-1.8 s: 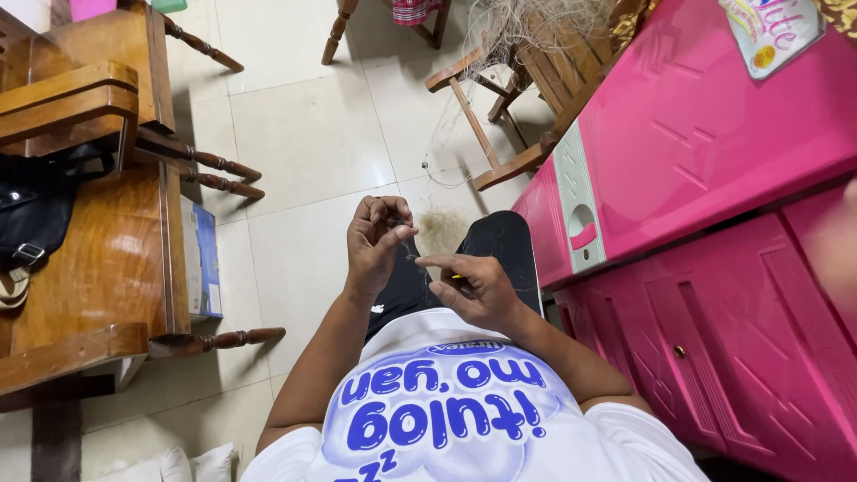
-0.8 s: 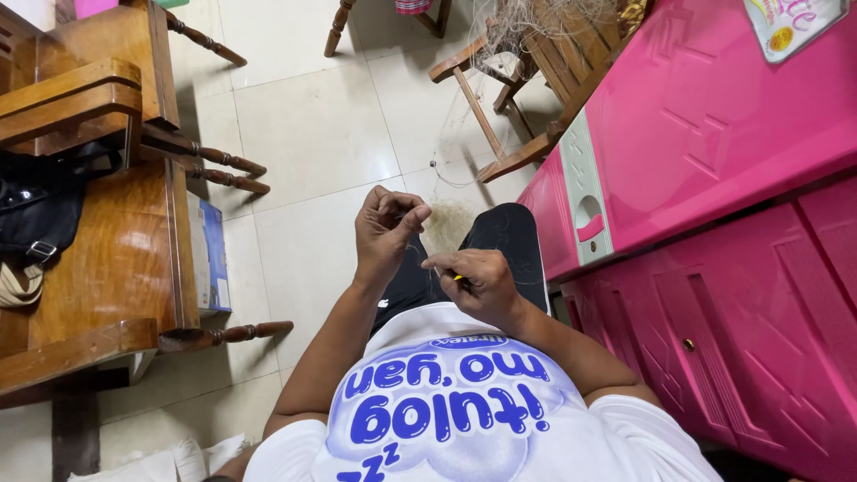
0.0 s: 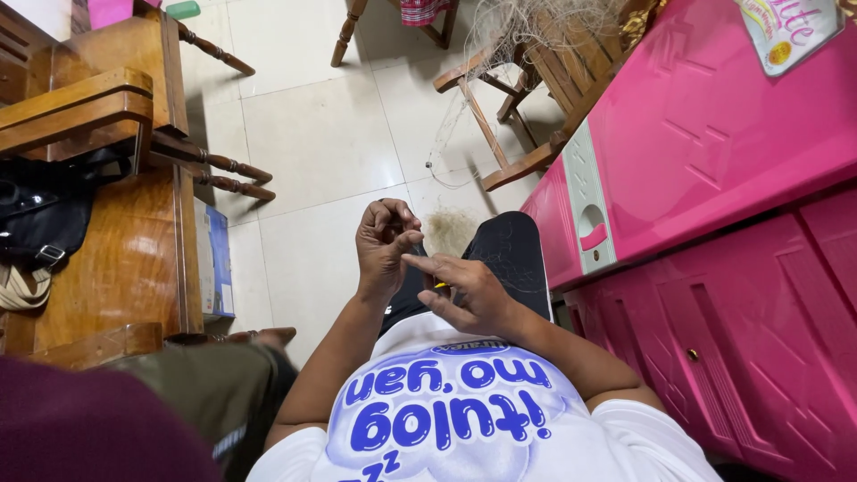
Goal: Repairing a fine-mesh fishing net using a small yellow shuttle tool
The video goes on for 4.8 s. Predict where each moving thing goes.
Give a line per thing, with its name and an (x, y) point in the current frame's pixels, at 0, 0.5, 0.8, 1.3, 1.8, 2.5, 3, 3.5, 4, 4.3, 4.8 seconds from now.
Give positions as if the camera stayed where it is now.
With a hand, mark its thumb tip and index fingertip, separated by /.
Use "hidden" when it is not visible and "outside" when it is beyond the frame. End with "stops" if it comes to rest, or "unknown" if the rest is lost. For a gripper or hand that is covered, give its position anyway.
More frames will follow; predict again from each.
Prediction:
yellow netting shuttle: (441, 285) (472, 259) (478, 234) (446, 281) (448, 283) (399, 367) (417, 349) (454, 229) (450, 287) (400, 302) (407, 309)
fine-mesh fishing net: (538, 29) (540, 25) (542, 23) (538, 16) outside outside outside outside (526, 11) (523, 10) (520, 5)
left hand: (422, 229)/(382, 229) (412, 228)/(378, 232) (403, 224)/(375, 229) (391, 219)/(373, 226) (411, 229)/(374, 233) (417, 239)/(375, 244) (408, 243)/(371, 248) (372, 228)/(357, 242) (388, 225)/(356, 239) (368, 230)/(347, 239) (369, 226)/(348, 238)
right hand: (423, 289)/(404, 254) (464, 230)/(442, 213) (469, 215)/(454, 210) (438, 286)/(435, 289) (403, 361)/(387, 366) (400, 372)/(382, 371) (416, 347)/(399, 349) (454, 235)/(436, 233) (394, 364)/(383, 363) (404, 300)/(397, 298) (407, 299)/(402, 302)

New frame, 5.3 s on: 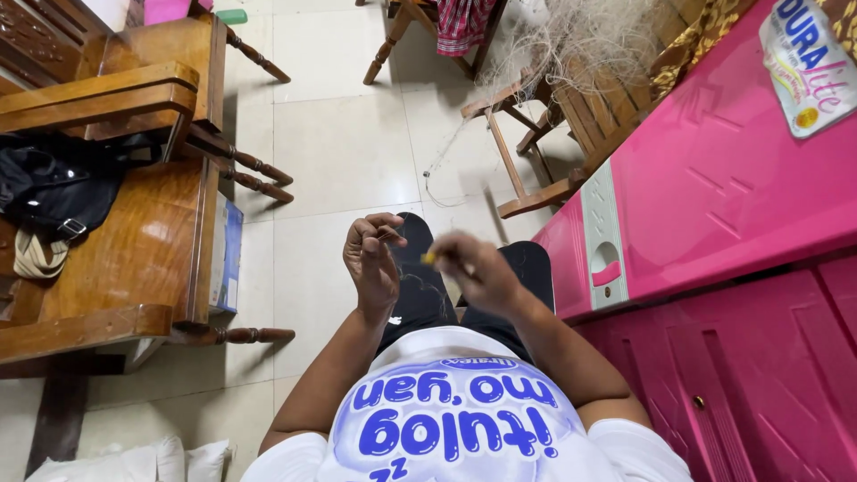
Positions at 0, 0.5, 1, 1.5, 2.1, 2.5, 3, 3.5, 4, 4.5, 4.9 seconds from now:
yellow netting shuttle: (428, 258) (423, 227) (417, 231) (404, 247) (490, 268) (546, 254) (465, 279) (446, 231) (449, 261) (485, 245) (474, 280)
fine-mesh fishing net: (565, 44) (560, 49) (558, 46) (560, 50) (566, 49) (572, 50) (584, 52) (584, 51) (582, 56) stops
left hand: (374, 235)/(372, 247) (372, 229)/(380, 246) (374, 229)/(383, 247) (362, 230)/(378, 250) (395, 232)/(379, 243) (402, 232)/(375, 243) (426, 227)/(400, 262) (427, 232)/(404, 262) (430, 236)/(405, 264) (417, 232)/(400, 262) (428, 234)/(402, 259)
right hand: (434, 268)/(426, 260) (423, 226)/(419, 224) (420, 226)/(418, 225) (406, 243)/(402, 233) (502, 291)/(507, 291) (560, 275)/(574, 276) (477, 273)/(460, 273) (451, 231)/(445, 224) (463, 275)/(458, 274) (480, 249)/(471, 239) (445, 280)/(439, 273)

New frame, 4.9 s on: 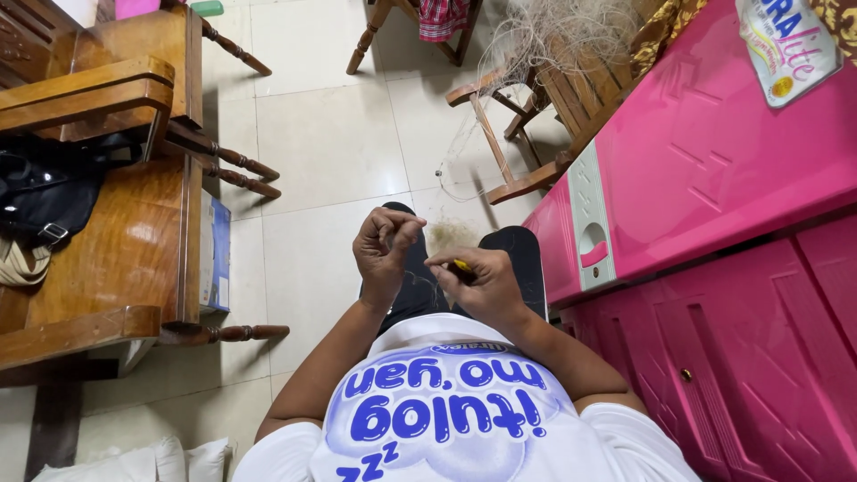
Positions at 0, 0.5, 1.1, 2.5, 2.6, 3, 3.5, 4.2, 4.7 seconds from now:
yellow netting shuttle: (461, 266) (507, 199) (489, 207) (511, 205) (511, 202) (509, 201) (499, 205) stops
fine-mesh fishing net: (554, 37) outside outside (597, 1) (596, 1) outside outside (587, 6) (590, 8)
left hand: (413, 223)/(389, 249) (418, 217)/(376, 238) (410, 182)/(373, 201) (398, 222)/(396, 188) (384, 231)/(393, 186) (417, 215)/(398, 179) (417, 186)/(400, 196) (414, 196)/(387, 192) (387, 211)/(407, 172)
right hand: (432, 268)/(426, 261) (482, 182)/(469, 175) (475, 171)/(482, 176) (500, 168)/(504, 171) (501, 165)/(504, 168) (500, 162)/(503, 167) (489, 165)/(493, 173) (486, 172)/(492, 176) (483, 175)/(488, 180)

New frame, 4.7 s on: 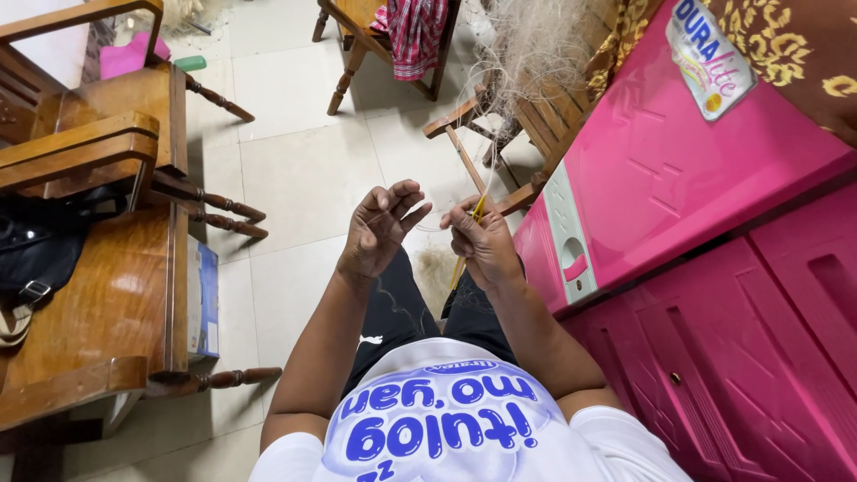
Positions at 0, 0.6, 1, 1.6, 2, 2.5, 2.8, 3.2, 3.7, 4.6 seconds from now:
yellow netting shuttle: (469, 234) (473, 237) (477, 246) (520, 226) (510, 210) (458, 202) (456, 209) (439, 203) (399, 158) (475, 255)
fine-mesh fishing net: (532, 56) (544, 58) (535, 52) (520, 43) (522, 40) (530, 44) (538, 48) (537, 54) (539, 52) (541, 61)
left hand: (364, 248)/(382, 210) (347, 240)/(401, 181) (341, 235)/(386, 185) (362, 231)/(375, 220) (358, 222)/(386, 212) (355, 222)/(385, 192) (360, 224)/(392, 198) (370, 224)/(393, 213) (384, 220)/(391, 215) (399, 230)/(407, 234)
right hand: (453, 207)/(458, 211) (455, 208)/(457, 213) (473, 218)/(481, 195) (507, 237)/(488, 208) (497, 214)/(487, 182) (463, 205)/(452, 196) (459, 212)/(451, 203) (442, 205)/(436, 193) (396, 158)/(402, 156) (452, 222)/(443, 214)

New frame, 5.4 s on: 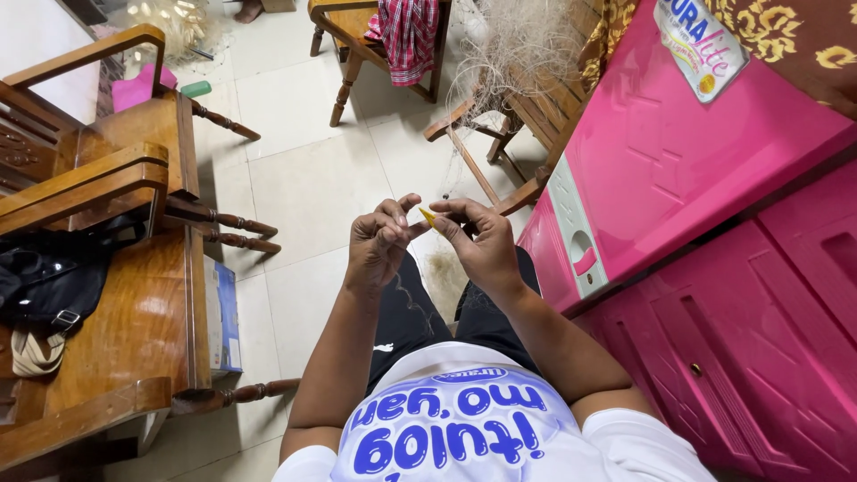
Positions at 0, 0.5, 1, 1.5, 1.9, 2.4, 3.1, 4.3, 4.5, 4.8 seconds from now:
yellow netting shuttle: (431, 218) (431, 226) (454, 261) (441, 226) (426, 193) (442, 192) (492, 212) (474, 242) (481, 257) (486, 261)
left hand: (391, 230)/(401, 234) (390, 227)/(400, 232) (390, 226)/(399, 232) (395, 228)/(403, 234) (400, 227)/(409, 232) (374, 226)/(392, 233) (370, 216)/(388, 225) (358, 221)/(380, 236) stops
right hand: (431, 219)/(430, 209) (433, 228)/(434, 217) (432, 232)/(439, 226) (425, 200)/(422, 186) (425, 177)/(421, 175) (435, 184)/(436, 177) (489, 212)/(487, 206) (453, 244)/(451, 229) (442, 253)/(435, 248) (445, 252)/(439, 251)

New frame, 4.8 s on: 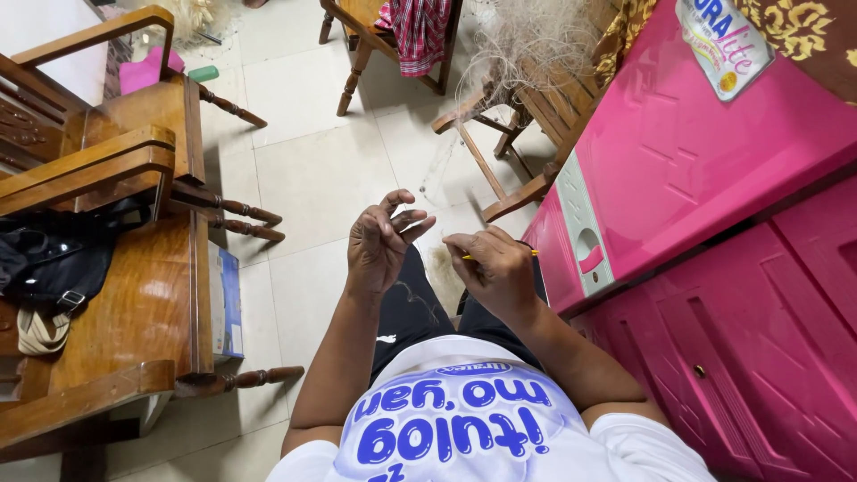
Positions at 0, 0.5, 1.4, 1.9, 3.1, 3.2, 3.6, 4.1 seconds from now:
yellow netting shuttle: (493, 256) (458, 269) (463, 268) (456, 280) (428, 214) stops
left hand: (367, 216)/(389, 234) (389, 226)/(399, 251) (379, 249)/(380, 258) (420, 237)/(381, 262) (410, 218)/(377, 250) stops
right hand: (452, 246)/(446, 244) (434, 258)/(425, 253) (445, 256)/(434, 247) (437, 266)/(424, 256) (436, 208)/(427, 207) (435, 209)/(428, 209) (437, 211)/(431, 210) (423, 218)/(425, 204)

